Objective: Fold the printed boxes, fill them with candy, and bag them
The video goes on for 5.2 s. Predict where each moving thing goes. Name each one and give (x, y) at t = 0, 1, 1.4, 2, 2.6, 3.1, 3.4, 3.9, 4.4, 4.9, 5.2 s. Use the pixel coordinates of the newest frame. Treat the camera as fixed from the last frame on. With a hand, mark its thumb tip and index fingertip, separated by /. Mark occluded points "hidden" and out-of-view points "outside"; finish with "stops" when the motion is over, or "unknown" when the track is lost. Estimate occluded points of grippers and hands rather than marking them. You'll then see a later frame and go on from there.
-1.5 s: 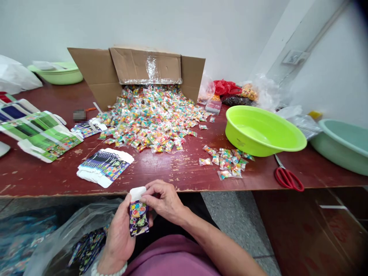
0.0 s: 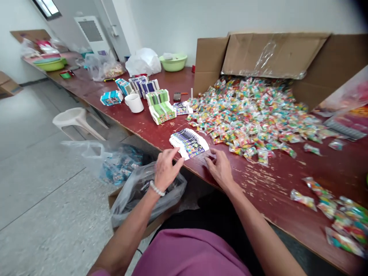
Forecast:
purple printed candy box: (194, 147) (204, 182) (208, 179) (210, 180) (212, 196) (209, 192) (209, 192) (210, 193) (195, 212) (188, 200) (208, 198)
colorful wrapped candy: (263, 157) (263, 157) (263, 157) (263, 157) (263, 157) (263, 157) (263, 157) (263, 157) (261, 155) (238, 174) (220, 191)
left hand: (181, 160)/(178, 150) (214, 200)/(216, 193) (224, 201)/(219, 193) (216, 185)/(200, 164) (214, 183)/(208, 173) (209, 171)/(219, 188) (206, 171)/(217, 193) (212, 179)/(215, 181) (198, 209)/(201, 196) (193, 207)/(193, 202) (214, 206)/(216, 196)
right hand: (207, 158)/(210, 153) (209, 167)/(209, 157) (202, 180)/(203, 174) (216, 175)/(219, 162) (220, 180)/(219, 173) (219, 179)/(218, 181) (217, 176)/(218, 180) (223, 175)/(218, 173) (257, 155)/(261, 152) (246, 173)/(245, 172) (222, 186)/(222, 187)

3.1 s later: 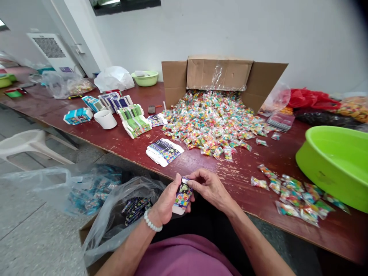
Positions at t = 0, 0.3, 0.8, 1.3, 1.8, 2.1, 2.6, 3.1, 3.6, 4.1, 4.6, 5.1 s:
purple printed candy box: (183, 195) (183, 195) (185, 197) (174, 220) (167, 209) (183, 202) (178, 200) (180, 205) (182, 206) (174, 202) hidden hidden
purple printed candy box: (171, 154) (171, 154) (171, 154) (171, 154) (171, 154) (171, 154) (171, 154) (171, 154) (171, 154) (171, 154) (170, 155) (171, 169)
colorful wrapped candy: (228, 155) (228, 155) (228, 155) (227, 154) (205, 173) (192, 192) hidden hidden hidden hidden hidden hidden
left hand: (181, 175)/(193, 189) (179, 176)/(191, 195) (186, 183)/(190, 184) (177, 215)/(181, 202) (171, 214)/(172, 210) (188, 207)/(190, 198) (180, 186)/(187, 191) (179, 182)/(188, 191) (177, 181)/(193, 192) (175, 185)/(182, 183) (141, 184)/(143, 181) (156, 175)/(156, 169)
right hand: (189, 181)/(189, 183) (188, 179)/(190, 183) (195, 177)/(191, 176) (224, 155)/(226, 151) (209, 171)/(211, 170) (193, 187)/(194, 188) (192, 189)/(189, 191) (188, 193)/(189, 194) (185, 192)/(187, 195) (176, 210)/(179, 191) (174, 155)/(181, 149) (182, 158)/(184, 159)

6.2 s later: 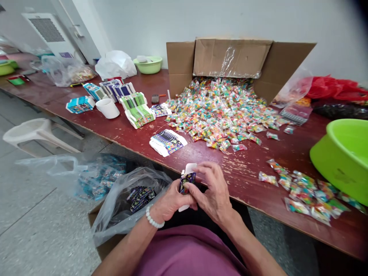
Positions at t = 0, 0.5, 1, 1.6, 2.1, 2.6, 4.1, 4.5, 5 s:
purple printed candy box: (187, 184) (186, 192) (189, 188) (191, 183) (198, 193) (196, 196) (187, 195) stops
left hand: (199, 202)/(200, 193) (201, 206)/(199, 199) (204, 200)/(199, 194) (193, 186)/(182, 167) (194, 184)/(192, 178) (193, 176)/(200, 186) (185, 174)/(194, 194) (186, 176)/(197, 187) (186, 175)/(197, 173)
right hand: (188, 183)/(194, 168) (195, 194)/(194, 191) (195, 192)/(193, 187) (199, 177)/(201, 166) (198, 179)/(199, 172) (199, 180)/(198, 182) (191, 177)/(192, 181) (190, 178)/(193, 183) (192, 181)/(194, 184)

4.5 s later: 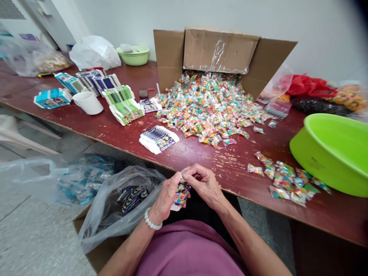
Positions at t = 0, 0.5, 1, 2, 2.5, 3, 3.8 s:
purple printed candy box: (181, 193) (183, 195) (185, 194) (181, 196) (181, 191) (176, 212) (184, 195)
colorful wrapped candy: (229, 141) (229, 141) (229, 141) (229, 141) (229, 141) (218, 152) (192, 180)
left hand: (179, 173)/(191, 183) (180, 173)/(190, 170) (182, 174)/(191, 171) (178, 173)/(192, 180) (179, 168)/(188, 166) (178, 211)/(178, 200) (189, 200)/(190, 184)
right hand: (184, 176)/(187, 180) (186, 178)/(187, 181) (190, 180)/(190, 183) (188, 186)/(187, 188) (184, 183)/(180, 175) unknown

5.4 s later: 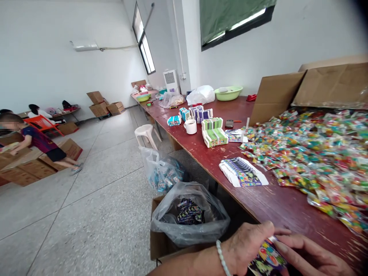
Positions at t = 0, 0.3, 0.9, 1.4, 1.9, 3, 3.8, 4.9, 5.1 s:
purple printed candy box: (268, 259) (264, 258) (260, 246) (247, 241) hidden hidden hidden hidden hidden
purple printed candy box: (251, 177) (251, 177) (251, 177) (251, 177) (251, 177) (250, 172) (297, 238) (298, 237) (298, 247)
left hand: (269, 225)/(293, 242) (265, 222)/(291, 238) (259, 214)/(269, 224) (244, 212)/(253, 220) (210, 189)/(208, 185) (250, 182)/(243, 170) (321, 270)/(321, 266) (311, 251)/(282, 207) (308, 254)/(292, 223)

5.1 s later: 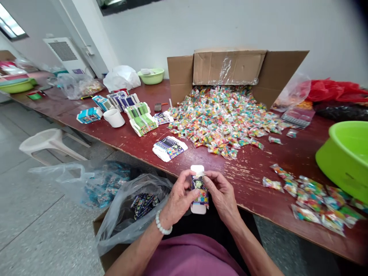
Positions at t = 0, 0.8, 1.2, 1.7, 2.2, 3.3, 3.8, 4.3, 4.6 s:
purple printed candy box: (199, 190) (192, 198) (193, 197) (194, 203) (181, 216) (189, 203) (187, 202) (187, 206) (159, 193)
left hand: (202, 191)/(196, 176) (188, 175)/(203, 184) (190, 176)/(205, 194) (195, 182)/(202, 181) (181, 220)/(183, 209) (192, 187)/(198, 184) (184, 178)/(197, 181) (189, 184)/(198, 180) (161, 182)/(166, 179)
right hand: (205, 178)/(204, 177) (199, 183)/(198, 186) (197, 180)/(200, 184) (200, 187)/(198, 189) (212, 148)/(211, 148) (194, 190)/(193, 183) (192, 190)/(192, 192) (187, 203)/(188, 196) (184, 176)/(186, 166)

